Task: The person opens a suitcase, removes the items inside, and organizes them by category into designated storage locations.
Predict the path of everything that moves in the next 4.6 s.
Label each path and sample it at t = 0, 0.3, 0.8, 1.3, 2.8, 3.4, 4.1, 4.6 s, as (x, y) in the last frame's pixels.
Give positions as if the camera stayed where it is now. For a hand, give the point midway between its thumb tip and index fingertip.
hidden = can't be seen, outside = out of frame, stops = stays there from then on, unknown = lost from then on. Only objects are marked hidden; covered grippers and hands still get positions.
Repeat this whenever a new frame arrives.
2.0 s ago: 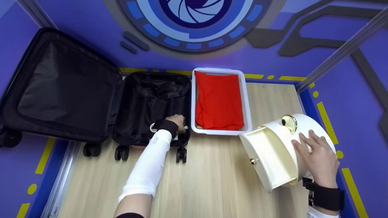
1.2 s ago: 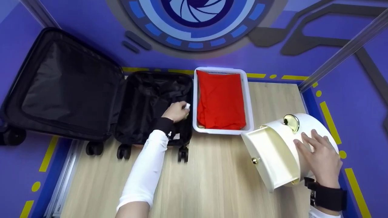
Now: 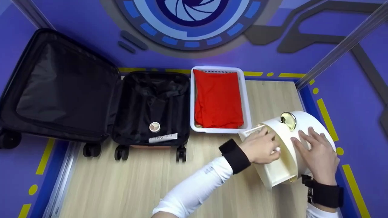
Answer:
cream top drawer with gold knob: (272, 161) (272, 161) (272, 161) (272, 161) (272, 154) (278, 150) stops
left hand: (277, 152) (273, 157) (272, 159) (270, 147) (261, 158) (274, 153) (275, 153) (265, 154)

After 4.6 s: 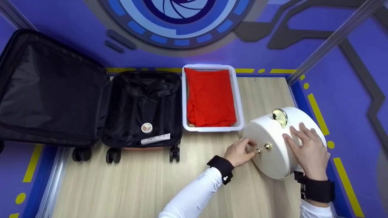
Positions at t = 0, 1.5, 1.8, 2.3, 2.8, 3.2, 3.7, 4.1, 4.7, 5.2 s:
cream middle drawer with gold knob: (259, 151) (254, 157) (251, 159) stops
pale pink cosmetic tube with black cap: (155, 139) (155, 139) (155, 139) (155, 139) (155, 139) (155, 139) (155, 139) (162, 137) (163, 134) (175, 122)
left hand: (258, 151) (245, 164) (239, 168) (237, 167) (235, 165) (208, 143) (171, 128) (162, 139) (161, 138) (178, 127)

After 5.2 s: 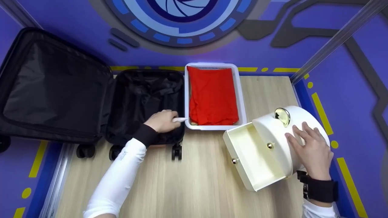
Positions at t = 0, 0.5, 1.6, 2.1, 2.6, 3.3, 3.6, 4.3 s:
cream middle drawer with gold knob: (252, 157) (252, 157) (252, 157) (252, 157) (252, 157) (252, 157) (254, 157) (262, 152)
pale pink cosmetic tube with black cap: (178, 120) (227, 128) (251, 163) (252, 162) (247, 154) (247, 154) (247, 154) hidden
left hand: (180, 126) (230, 132) (250, 163) (256, 157) (234, 147) (235, 164) (239, 163) (259, 156)

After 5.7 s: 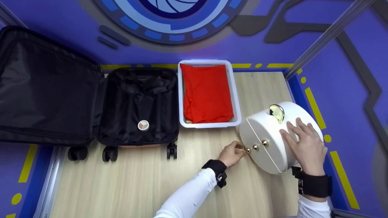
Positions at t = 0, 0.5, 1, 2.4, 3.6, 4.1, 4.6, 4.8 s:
cream bottom drawer with gold knob: (249, 151) (249, 152) (249, 152) (241, 158) stops
small round concealer palette: (143, 125) (143, 125) (143, 125) (143, 125) hidden hidden (155, 106) (163, 103)
left hand: (246, 151) (250, 151) (250, 152) (229, 163) (154, 118) (150, 126) (161, 108) (170, 107)

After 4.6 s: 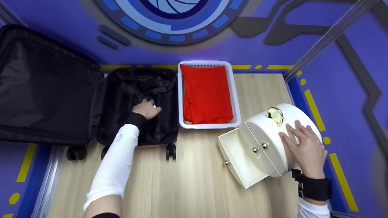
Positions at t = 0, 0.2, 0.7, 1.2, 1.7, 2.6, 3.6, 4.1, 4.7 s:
small round concealer palette: (155, 107) (163, 104) (206, 122) (234, 146) hidden hidden (243, 156) stops
left hand: (160, 109) (169, 107) (211, 126) (238, 146) (239, 156) (246, 154) (227, 166) (230, 162) (241, 158)

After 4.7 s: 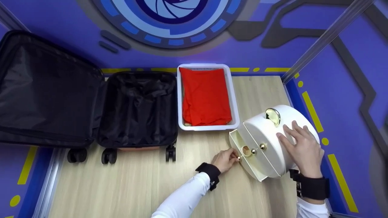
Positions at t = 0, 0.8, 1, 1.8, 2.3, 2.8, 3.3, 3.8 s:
white cosmetic organizer with gold ears: (277, 138) (277, 138) (277, 138) (277, 138) (277, 138) (279, 132) (274, 105) (265, 83)
left hand: (240, 160) (248, 155) (248, 155) (212, 143) (176, 139) (175, 138) stops
right hand: (283, 133) (284, 134) (283, 134) (274, 138) (254, 143) (259, 133) (264, 115) (261, 94)

